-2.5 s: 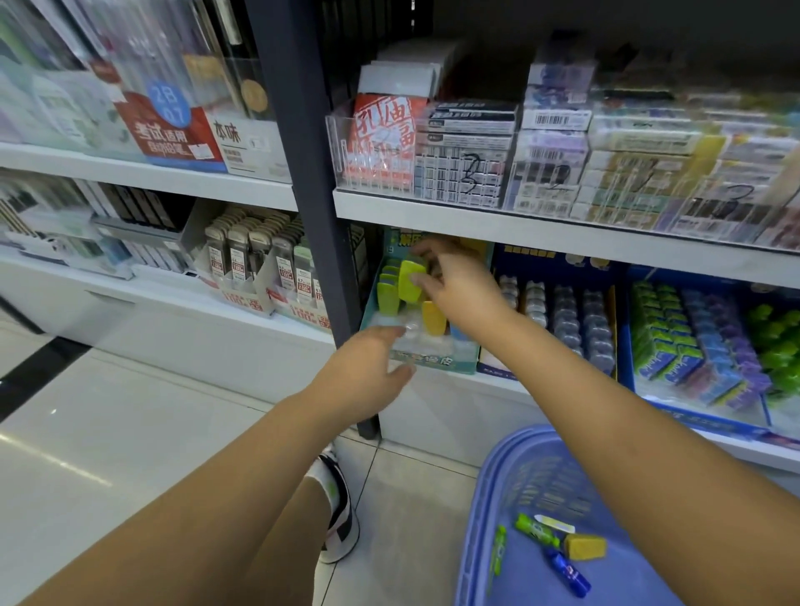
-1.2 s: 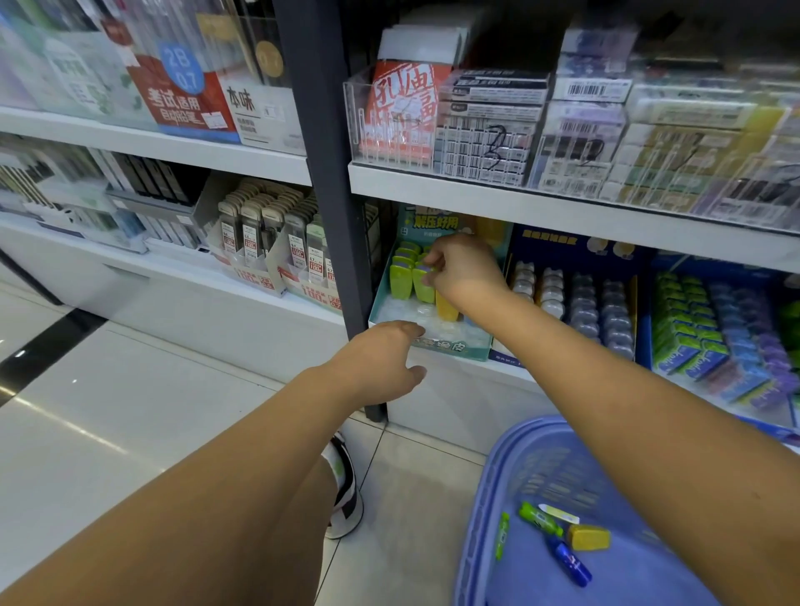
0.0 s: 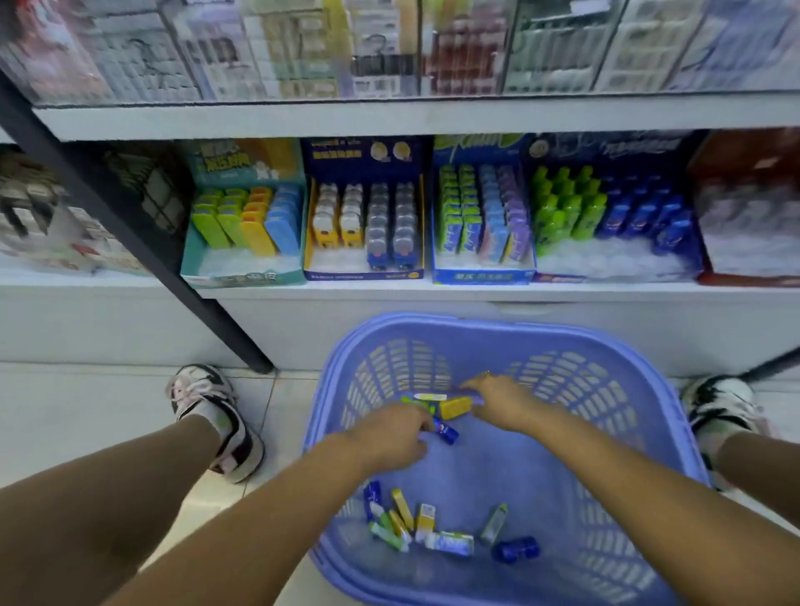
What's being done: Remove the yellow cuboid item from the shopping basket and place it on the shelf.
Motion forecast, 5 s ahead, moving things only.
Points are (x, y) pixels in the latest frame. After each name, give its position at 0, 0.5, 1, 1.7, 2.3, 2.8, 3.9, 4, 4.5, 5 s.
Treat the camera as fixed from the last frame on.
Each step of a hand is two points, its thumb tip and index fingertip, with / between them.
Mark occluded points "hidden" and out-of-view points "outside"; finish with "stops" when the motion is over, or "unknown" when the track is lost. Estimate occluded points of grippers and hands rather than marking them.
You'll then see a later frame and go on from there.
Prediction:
yellow cuboid eraser: (455, 407) (455, 411) (475, 431) (404, 310) (274, 263) (249, 239) (251, 248) stops
yellow cuboid eraser: (402, 507) (409, 505) (415, 503) (342, 340) (210, 251) (161, 263) (196, 246) (205, 239) (247, 256) (248, 256)
left hand: (422, 435)/(430, 423) (428, 515)/(424, 496) (413, 509)/(406, 500) (355, 331)/(353, 351) (223, 238)/(255, 246) (173, 255)/(193, 263) (226, 268)/(204, 248) (225, 257)/(211, 236) (245, 307)/(244, 262) (245, 303)/(245, 261)
right hand: (470, 406)/(458, 386) (450, 421)/(457, 402) (468, 432)/(475, 428) (402, 313)/(400, 303) (280, 275)/(277, 263) (253, 236)/(250, 215) (209, 258)/(175, 212) (218, 252)/(196, 224) (250, 252)/(249, 234) (246, 251)/(243, 232)

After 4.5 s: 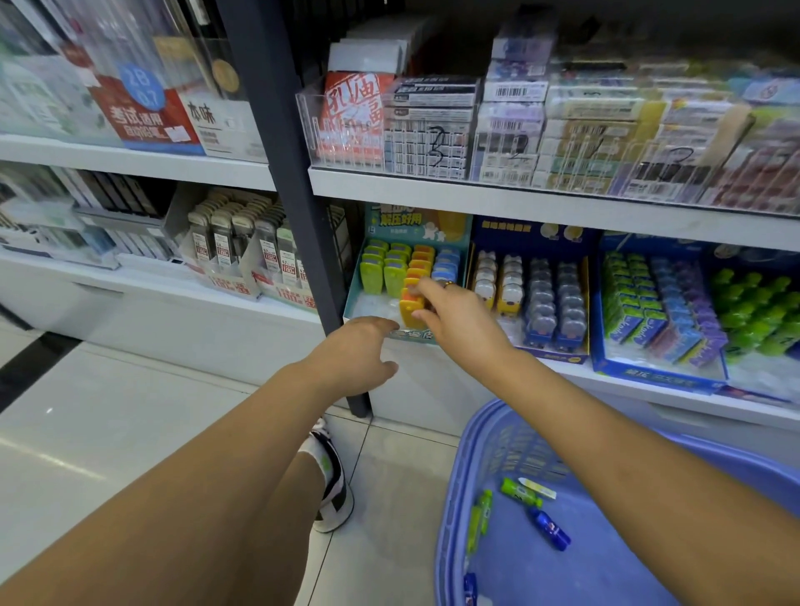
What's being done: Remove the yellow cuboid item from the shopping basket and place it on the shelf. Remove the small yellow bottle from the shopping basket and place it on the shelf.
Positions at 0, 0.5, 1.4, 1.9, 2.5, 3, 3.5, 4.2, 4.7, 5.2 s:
small yellow bottle with white cap: outside outside outside outside (559, 587) (627, 501) (598, 388) (482, 310) stops
small yellow bottle with white cap: outside outside outside outside outside (569, 484) (513, 373) (448, 317) (467, 328) (515, 306)
left hand: (397, 359)/(398, 313) (398, 355)/(398, 312) (527, 411)/(505, 422) outside/(519, 603) outside (567, 465)/(561, 488) (511, 356)/(525, 378) (451, 315)/(445, 310) (466, 332)/(464, 323) (497, 360)/(495, 325)
right hand: (414, 307)/(413, 288) (413, 306)/(409, 287) (531, 406)/(540, 410) outside (564, 595)/(564, 588) (607, 492)/(611, 498) (584, 357)/(556, 359) (485, 298)/(482, 284) (490, 283)/(485, 290) (512, 298)/(511, 287)

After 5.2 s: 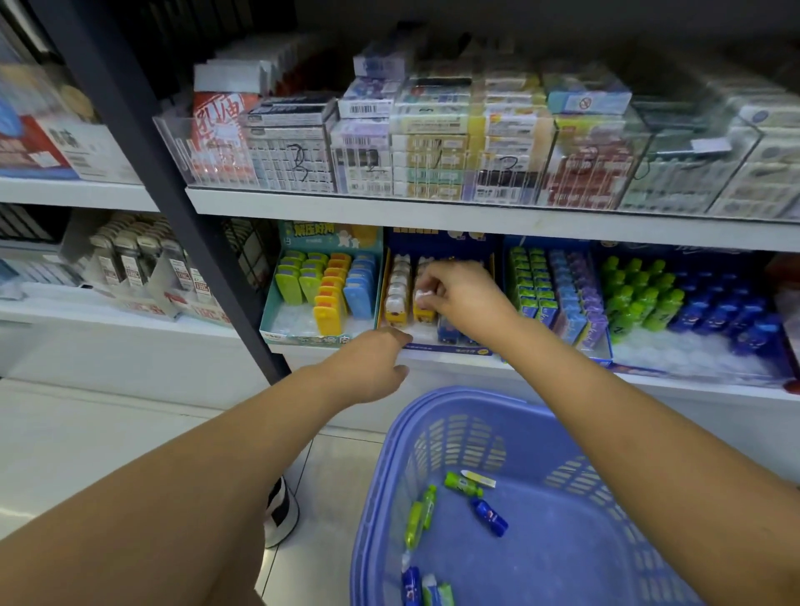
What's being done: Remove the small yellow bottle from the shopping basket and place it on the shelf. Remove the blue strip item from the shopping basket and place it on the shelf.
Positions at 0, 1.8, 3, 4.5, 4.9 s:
green and blue gum-style strip: (430, 591) hidden (472, 357) (524, 328) (526, 325)
green and blue gum-style strip: (446, 595) outside (554, 324) (559, 306) (551, 319)
left hand: (409, 359)/(410, 325) (429, 600)/(423, 591) (483, 335)/(501, 374) (535, 348)/(533, 318) (522, 382)/(542, 334)
right hand: (419, 298)/(419, 288) outside/(458, 594) (560, 326)/(555, 310) (565, 297)/(570, 286) (558, 310)/(558, 299)

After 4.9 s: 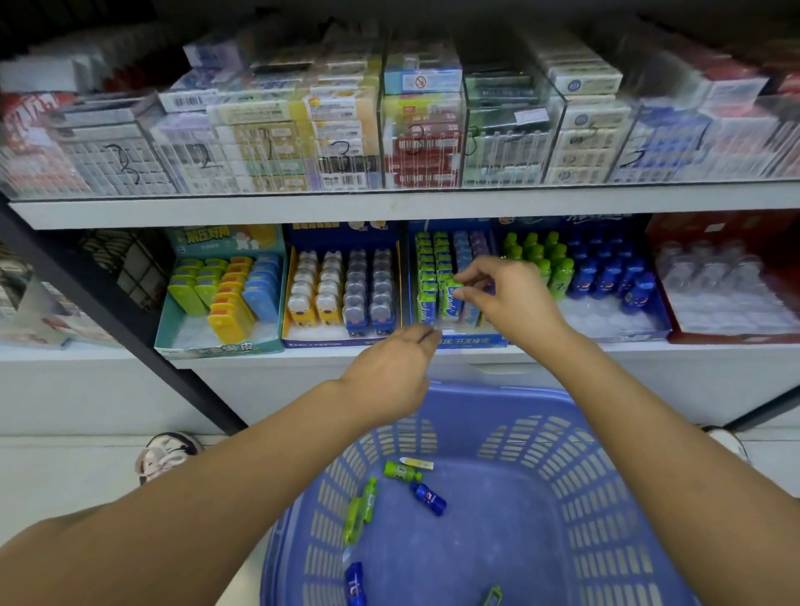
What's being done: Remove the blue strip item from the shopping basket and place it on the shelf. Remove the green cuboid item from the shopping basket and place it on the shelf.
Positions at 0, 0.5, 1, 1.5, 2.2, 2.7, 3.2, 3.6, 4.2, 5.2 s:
blue and green gum-style strip: outside outside outside outside (409, 516) (308, 397) (118, 341) (138, 382) (118, 375) (347, 316)
green cuboid eraser: (492, 596) (492, 596) (492, 596) outside (473, 502) (358, 411) (227, 329) (192, 295) (200, 309) (201, 304)
left hand: (427, 366)/(444, 316) (425, 339)/(437, 291) (430, 403)/(438, 392) outside (446, 507)/(438, 513) (366, 401)/(344, 429) (181, 333)/(158, 342) (167, 366)/(170, 394) (118, 357)/(151, 361) (352, 332)/(350, 323)
right hand: (455, 291)/(455, 279) (453, 298)/(451, 288) (458, 460)/(454, 451) (491, 590)/(483, 586) (484, 505)/(483, 508) (375, 399)/(362, 380) (222, 333)/(212, 306) (192, 291)/(192, 267) (209, 294)/(214, 296) (353, 314)/(350, 297)

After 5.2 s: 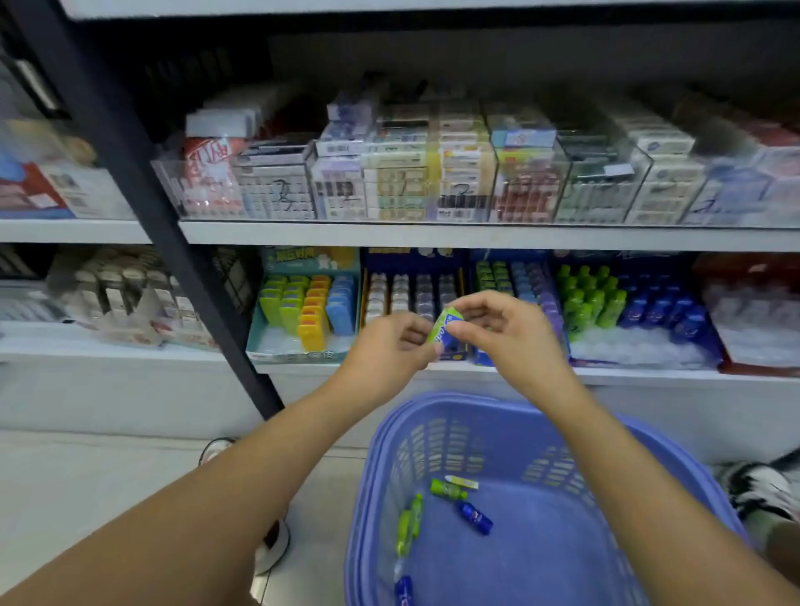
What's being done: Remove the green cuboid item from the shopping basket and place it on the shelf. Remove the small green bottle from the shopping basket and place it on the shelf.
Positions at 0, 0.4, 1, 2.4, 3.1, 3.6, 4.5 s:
blue and green gum-style strip: (444, 329) (510, 330) (496, 339) stops
small green bottle: (449, 490) (449, 490) (449, 490) (477, 478) (644, 336) (598, 324) (601, 324)
small green bottle: (416, 515) (416, 515) (416, 515) (449, 509) (560, 407) (568, 384) (645, 319)
left hand: (443, 343)/(442, 335) (475, 382)/(484, 336) (484, 379)/(489, 355) (457, 506)/(435, 509) (566, 412)/(565, 398) (579, 394)/(570, 377) (628, 384)/(613, 344)
right hand: (448, 327)/(449, 312) (507, 326)/(510, 315) (500, 331)/(499, 323) (486, 490)/(487, 485) (648, 340)/(647, 322) (602, 325)/(592, 300) (650, 316)/(648, 296)

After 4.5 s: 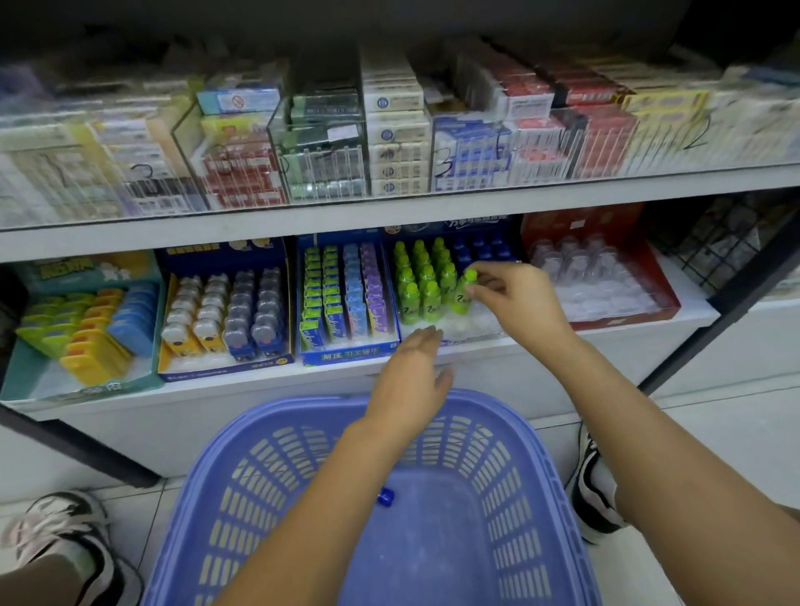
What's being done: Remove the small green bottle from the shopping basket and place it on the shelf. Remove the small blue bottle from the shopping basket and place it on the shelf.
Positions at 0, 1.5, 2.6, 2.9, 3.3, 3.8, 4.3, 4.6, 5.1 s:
small blue bottle: (385, 497) (381, 496) (407, 405) (418, 386) (424, 393) (425, 371) (420, 340) (439, 326) (496, 280)
small blue bottle: hidden outside (447, 390) (478, 320) (476, 291) stops
left hand: (451, 361)/(439, 320) (364, 498)/(385, 474) (443, 407)/(443, 401) (442, 369)/(446, 375) (424, 379)/(442, 365) (445, 379)/(439, 354) (441, 355)/(425, 342) (454, 341)/(445, 320) (488, 333)/(473, 297)
right hand: (466, 288)/(467, 266) outside (448, 374)/(444, 360) (481, 315)/(484, 302) (477, 287)/(472, 271) (474, 283)/(473, 262) (409, 361)/(415, 335) (442, 317)/(437, 304) (498, 266)/(504, 256)

